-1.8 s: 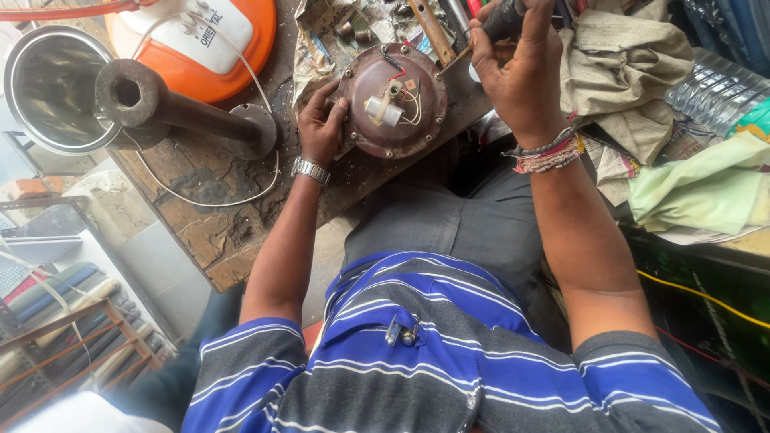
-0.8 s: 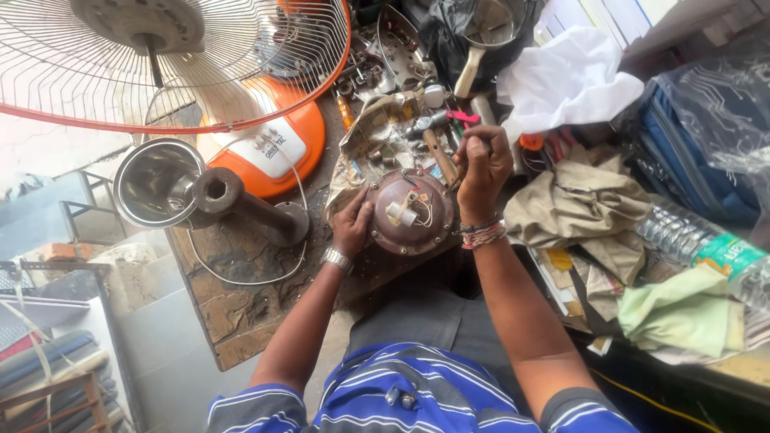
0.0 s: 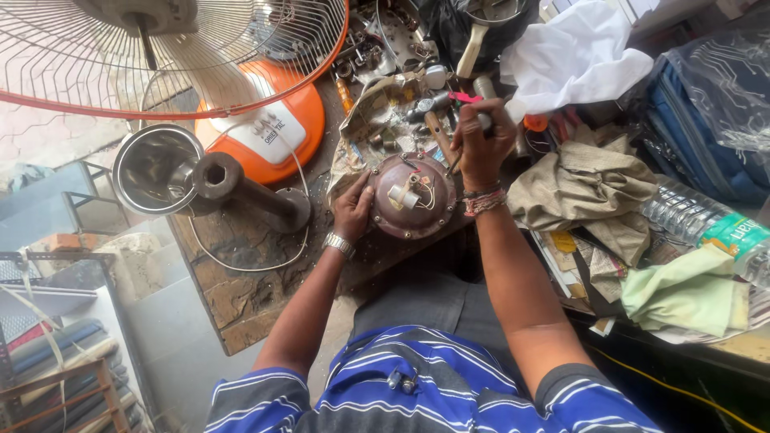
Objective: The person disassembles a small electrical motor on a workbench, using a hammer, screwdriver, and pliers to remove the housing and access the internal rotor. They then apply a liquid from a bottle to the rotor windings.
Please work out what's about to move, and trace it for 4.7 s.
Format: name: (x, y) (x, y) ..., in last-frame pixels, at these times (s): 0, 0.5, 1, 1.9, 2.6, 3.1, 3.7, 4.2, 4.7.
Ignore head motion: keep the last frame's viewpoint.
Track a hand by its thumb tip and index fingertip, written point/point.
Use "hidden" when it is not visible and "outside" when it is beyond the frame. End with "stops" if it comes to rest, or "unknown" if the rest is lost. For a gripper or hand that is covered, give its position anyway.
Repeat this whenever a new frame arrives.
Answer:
left hand: (370, 187)/(367, 168) (370, 188)/(366, 170) (371, 187)/(368, 170) (365, 184)/(362, 166) (368, 188)/(366, 170) (368, 188)/(367, 170) (365, 190)/(358, 182) (368, 173)/(369, 164) (370, 176)/(371, 165)
right hand: (464, 104)/(465, 112) (458, 98)/(455, 105) (449, 130)/(450, 148) (458, 149)/(466, 130) (451, 140)/(464, 122) (442, 154)/(425, 115) (469, 135)/(475, 104) (466, 141)/(466, 102) (469, 147)/(469, 112)

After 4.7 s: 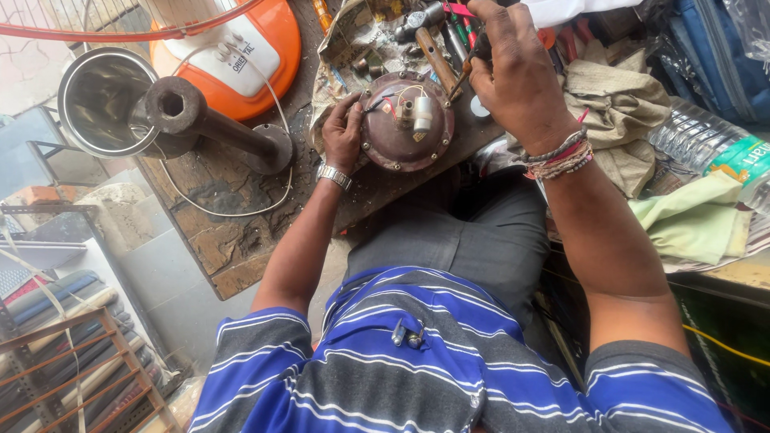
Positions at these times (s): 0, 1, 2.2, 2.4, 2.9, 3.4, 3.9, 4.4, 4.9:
large black-handled screwdriver: (469, 65) (472, 59) (459, 60) (461, 60) (459, 60) (452, 60) (458, 67) (451, 26) (452, 27)
left hand: (358, 106)/(358, 94) (358, 104)/(358, 91) (357, 104)/(356, 89) (356, 103)/(356, 88) (355, 104)/(355, 89) (355, 105)/(356, 90) (354, 105)/(354, 91) (346, 119)/(338, 115) (355, 108)/(349, 94)
right hand: (474, 60)/(475, 10) (470, 50)/outside (458, 8)/(437, 21) (444, 42)/(465, 18) (451, 42)/(451, 26) (445, 59)/(417, 13) (445, 50)/(477, 4) (459, 30)/outside (462, 16)/outside

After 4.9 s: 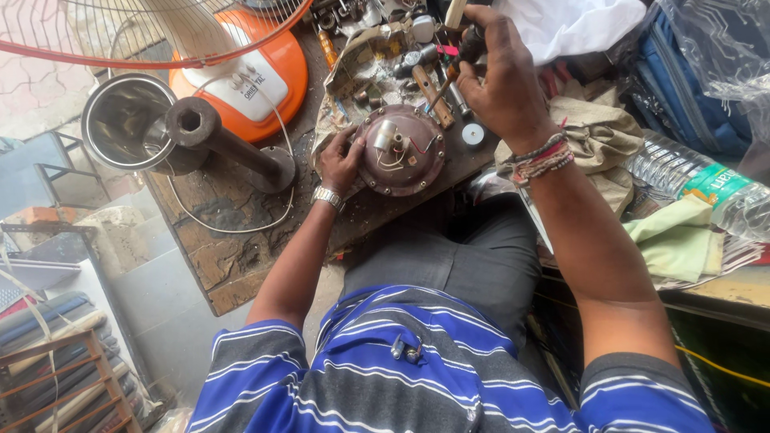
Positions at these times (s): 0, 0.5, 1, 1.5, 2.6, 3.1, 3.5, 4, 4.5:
large black-handled screwdriver: (455, 70) (437, 74) (430, 78) (422, 76) (444, 57) (442, 65) (442, 69) (412, 69) (426, 82)
right hand: (463, 61)/(473, 15) (441, 73)/(440, 20) (436, 76)/(429, 28) (412, 52)/(411, 27) (456, 18)/(450, 28) (444, 30)/(444, 38) (452, 30)/(447, 36) (404, 17)/(405, 47) (443, 18)/(441, 41)

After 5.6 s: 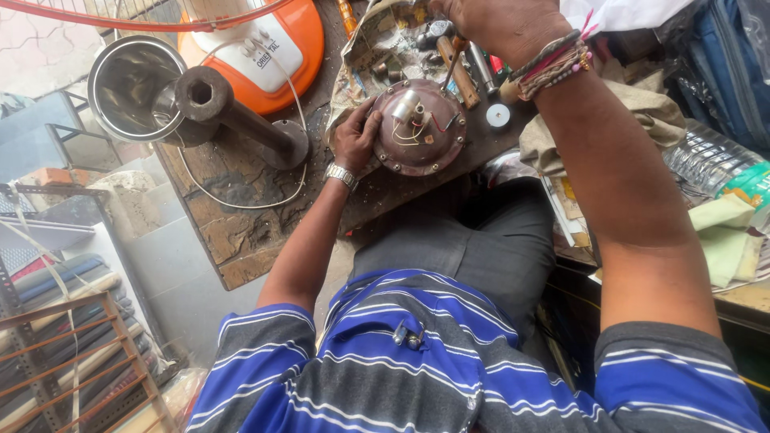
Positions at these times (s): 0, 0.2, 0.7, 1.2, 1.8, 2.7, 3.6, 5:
left hand: (380, 114)/(374, 97) (380, 115)/(375, 97) (378, 115)/(373, 98) (377, 116)/(372, 99) (379, 116)/(374, 100) (374, 120)/(374, 112) (380, 86)/(380, 68) (391, 165)/(386, 166)
right hand: (445, 20)/(462, 13) (455, 41)/(459, 22) (445, 15)/(445, 18) (443, 34)/(446, 13) (466, 36)/(484, 18) (440, 88)/(445, 85) (386, 76)/(388, 68) (451, 143)/(460, 136)

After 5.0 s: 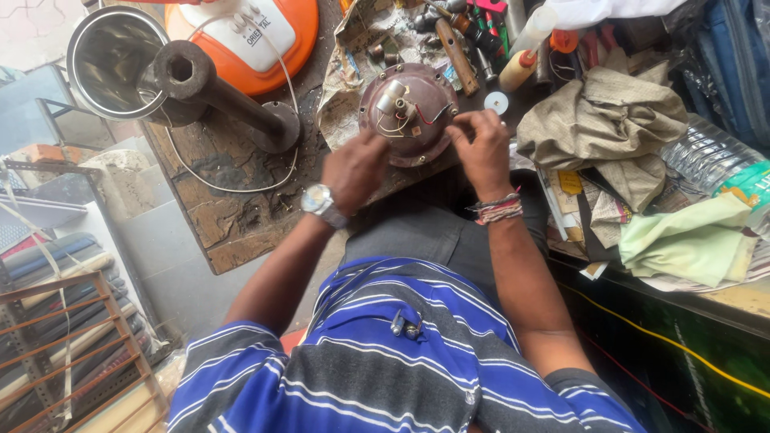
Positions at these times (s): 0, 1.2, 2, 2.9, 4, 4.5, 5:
small green-handled screwdriver: hidden hidden hidden hidden hidden (476, 87) (444, 134)
left hand: (385, 151)/(380, 152) (421, 162)/(418, 159) (413, 164)/(412, 162) (296, 192)/(294, 193) (385, 130)/(381, 101) (404, 130)/(390, 101) (403, 116)/(400, 111)
right hand: (448, 129)/(457, 122) (461, 126)/(461, 123) (459, 127)/(461, 124) (450, 23)/(474, 20) (457, 2)/outside (476, 94)/(482, 79) (443, 138)/(446, 127)

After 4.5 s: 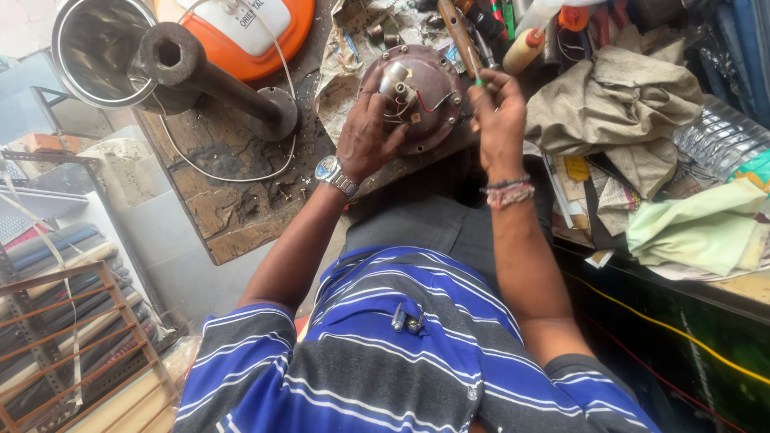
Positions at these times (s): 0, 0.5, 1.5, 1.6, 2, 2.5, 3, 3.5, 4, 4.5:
small green-handled screwdriver: (478, 79) (444, 128) (435, 129) (435, 128) (441, 126) (440, 125) (444, 126) (447, 132) (447, 130) (440, 131)
left hand: (403, 125)/(389, 96) (402, 111)/(399, 105) (402, 115)/(398, 111) (403, 117)/(398, 112) (404, 119)/(399, 114) (404, 119)/(400, 110) (391, 114)/(389, 112) (401, 133)/(398, 122) stops
right hand: (477, 87)/(484, 70) (444, 133)/(447, 121) (450, 123)/(435, 126) (446, 125)/(437, 122) (456, 120)/(463, 107) (449, 125)/(459, 107) (449, 127)/(455, 117) (446, 135)/(452, 128) (443, 131)/(449, 126) (450, 123)/(445, 132)

